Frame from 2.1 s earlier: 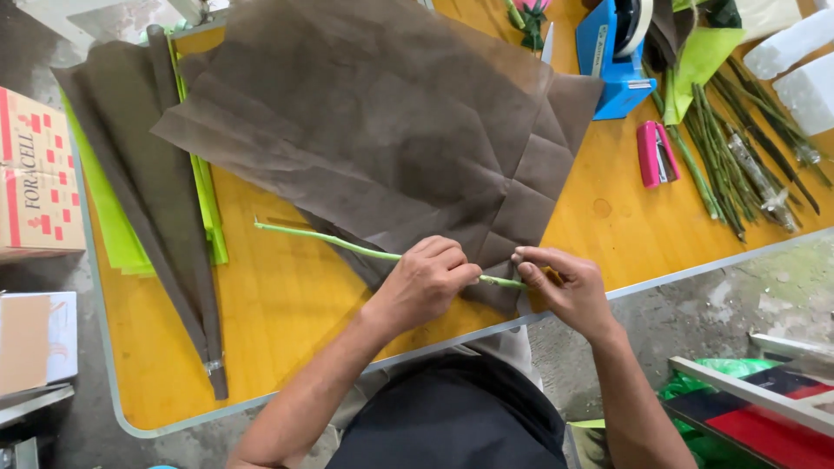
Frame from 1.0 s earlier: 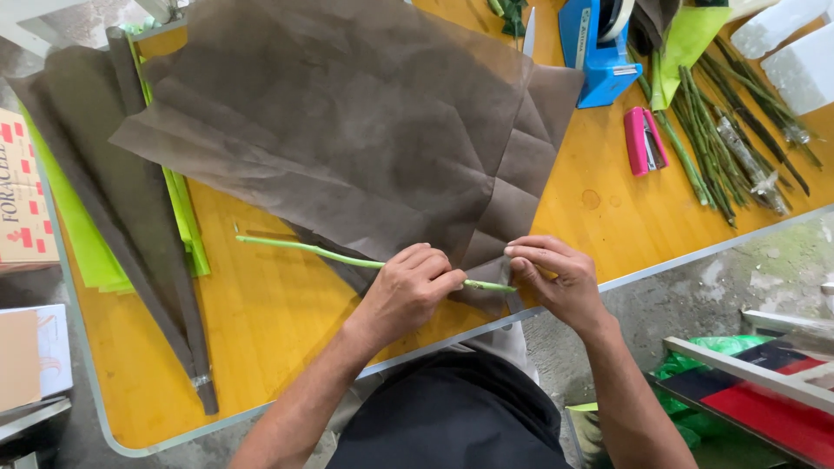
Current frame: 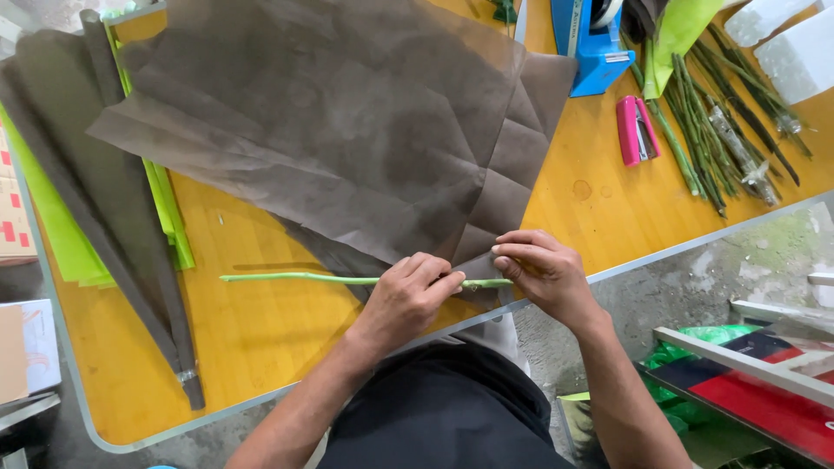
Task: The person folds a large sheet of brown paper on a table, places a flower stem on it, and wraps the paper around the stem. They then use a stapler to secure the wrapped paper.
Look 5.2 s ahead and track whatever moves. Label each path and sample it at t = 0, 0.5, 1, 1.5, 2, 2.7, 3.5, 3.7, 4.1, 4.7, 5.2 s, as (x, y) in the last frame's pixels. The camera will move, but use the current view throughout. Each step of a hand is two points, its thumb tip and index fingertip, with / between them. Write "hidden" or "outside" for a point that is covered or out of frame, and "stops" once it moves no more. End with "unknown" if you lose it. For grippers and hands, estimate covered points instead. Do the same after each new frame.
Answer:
green flower stem: (366, 281) (363, 286) (363, 284) (362, 263) (361, 279) (364, 269) (367, 267) (367, 267) (365, 277) (351, 270) (347, 274)
left hand: (449, 278)/(459, 279) (452, 286)/(451, 285) (453, 292)/(456, 288) (456, 263)/(461, 257) (453, 280)/(454, 277) (446, 273)/(463, 276) (446, 280)/(457, 276) (446, 281)/(458, 276) (446, 285)/(456, 281) (430, 284)/(442, 279) (432, 286)/(442, 278)
right hand: (496, 261)/(490, 249) (509, 260)/(499, 249) (505, 255)/(500, 243) (546, 244)/(524, 226) (491, 260)/(488, 231) (492, 264)/(484, 236) (486, 263)/(479, 240) (486, 266)/(479, 241) (489, 267)/(485, 240) (477, 266)/(471, 243) (471, 264)/(468, 243)

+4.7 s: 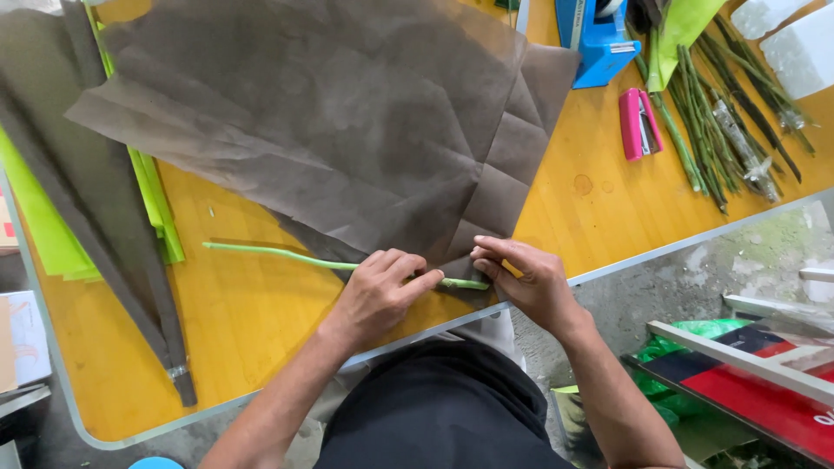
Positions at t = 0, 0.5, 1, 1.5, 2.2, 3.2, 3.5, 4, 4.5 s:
left hand: (427, 280)/(440, 275) (429, 281)/(440, 274) (428, 283)/(439, 278) (428, 285)/(440, 280) (431, 285)/(436, 281) (430, 283)/(442, 279) (432, 283)/(441, 276) (433, 280)/(440, 278) (452, 294)/(445, 278)
right hand: (475, 262)/(470, 239) (470, 260)/(466, 239) (468, 262)/(464, 240) (467, 239)/(472, 214) (485, 298)/(465, 282) (485, 295)/(473, 288) (481, 313)/(471, 298) (477, 299)/(472, 289) (481, 291)/(478, 287)

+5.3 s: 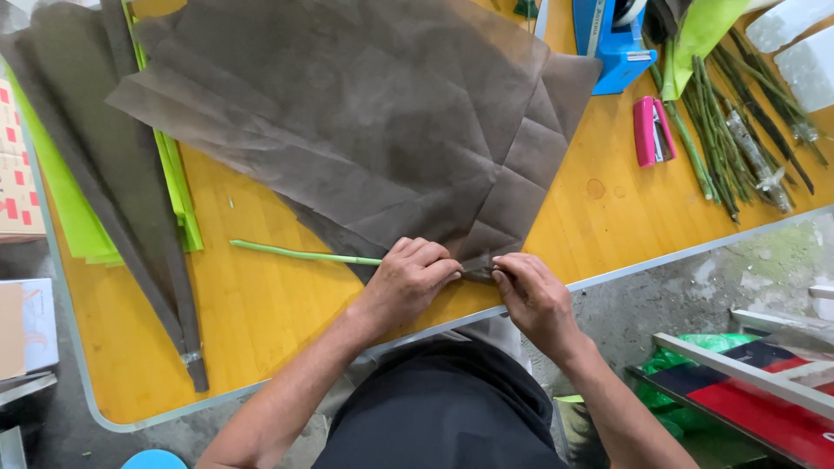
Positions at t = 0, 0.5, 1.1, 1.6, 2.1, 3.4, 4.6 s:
green flower stem: (364, 261) (359, 261) (362, 259) (365, 255) (364, 247) (370, 240) (370, 233)
left hand: (456, 273)/(458, 270) (453, 271)/(459, 273) (462, 278)/(464, 275) (463, 272)/(461, 269) (461, 273)/(460, 268) (460, 260)/(456, 258) (458, 254)/(454, 254)
right hand: (492, 277)/(492, 261) (498, 275)/(494, 263) (480, 286)/(473, 280) (488, 283)/(484, 276) (486, 274)/(485, 273) (489, 267)/(492, 269) (488, 268)/(485, 263)

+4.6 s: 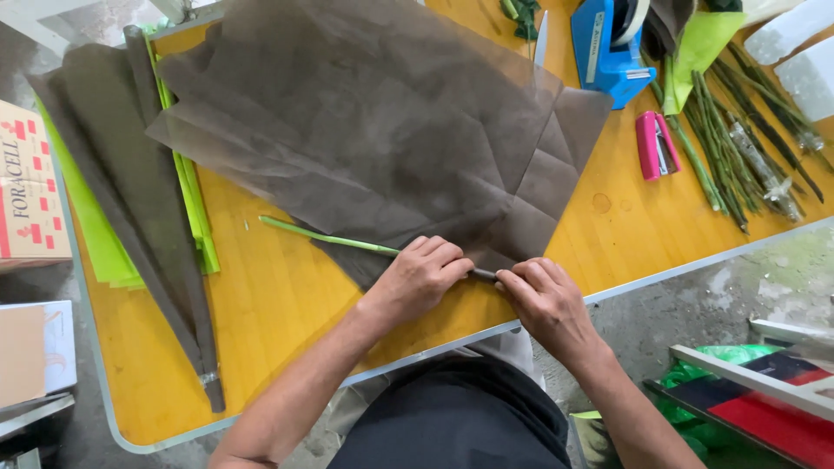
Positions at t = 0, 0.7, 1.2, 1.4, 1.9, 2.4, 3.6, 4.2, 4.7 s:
green flower stem: (383, 250) (376, 259) (372, 260) (372, 261) (381, 260) (374, 261) (314, 240) (307, 231) (281, 231)
large brown wrapping paper sheet: (388, 135) (389, 148) (379, 147) (378, 148) (378, 146) (372, 146) (380, 159) (382, 140) (375, 136)
left hand: (470, 270)/(466, 269) (177, 162)/(115, 149) (242, 175)/(239, 160) (468, 278)/(469, 265) (479, 275)/(481, 272) (479, 270)/(473, 270) (480, 261)/(473, 261) stops
right hand: (500, 283)/(497, 278) (502, 279)/(504, 271) (505, 274)/(505, 273) (508, 277)/(507, 273) (520, 245)/(516, 227) (517, 277)/(516, 266) (515, 267)/(511, 265) (508, 272)/(520, 254) (497, 268)/(502, 230)

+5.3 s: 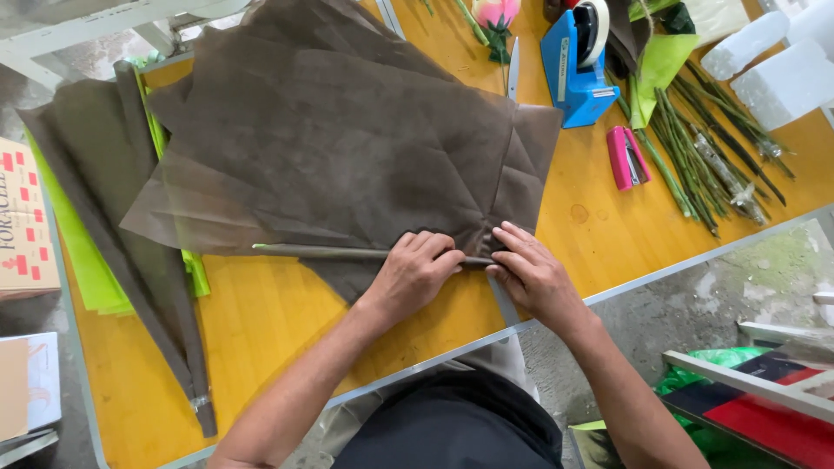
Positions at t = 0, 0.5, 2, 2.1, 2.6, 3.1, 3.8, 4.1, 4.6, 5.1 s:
left hand: (461, 261)/(457, 260) (459, 255)/(454, 256) (425, 251)/(419, 233) (333, 218)/(325, 205) (118, 218)/(109, 184) (95, 215)/(88, 202) (472, 265)/(474, 260) (473, 256)/(474, 256) stops
right hand: (487, 268)/(491, 256) (498, 264)/(493, 258) (497, 264)/(486, 256) (499, 265)/(488, 255) (503, 261)/(491, 256) (499, 259)/(491, 252) (503, 259)/(496, 254) (538, 240)/(527, 225) (507, 260)/(505, 253) (516, 254)/(503, 243)

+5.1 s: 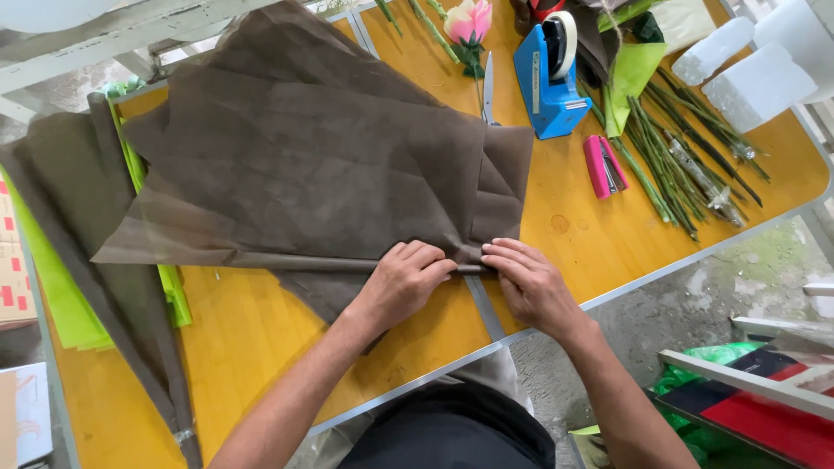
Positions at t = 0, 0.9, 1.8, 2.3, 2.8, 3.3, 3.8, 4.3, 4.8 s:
large brown wrapping paper sheet: (330, 176) (332, 177) (333, 175) (335, 173) (324, 185) (325, 191) (320, 191) stops
strip of clear tape: hidden hidden hidden hidden hidden hidden hidden (575, 103) (566, 75)
left hand: (450, 271)/(450, 268) (451, 262)/(450, 263) (456, 261)/(458, 254) (452, 247)/(458, 250) (463, 248)/(465, 251) (460, 250)/(469, 252) stops
right hand: (497, 269)/(483, 259) (485, 269)/(484, 254) (496, 262)/(495, 257) (496, 259)/(495, 248) (497, 248)/(493, 242) (494, 200)/(473, 178) (484, 250)/(478, 238) (586, 117)/(583, 112) (570, 77)/(570, 76)

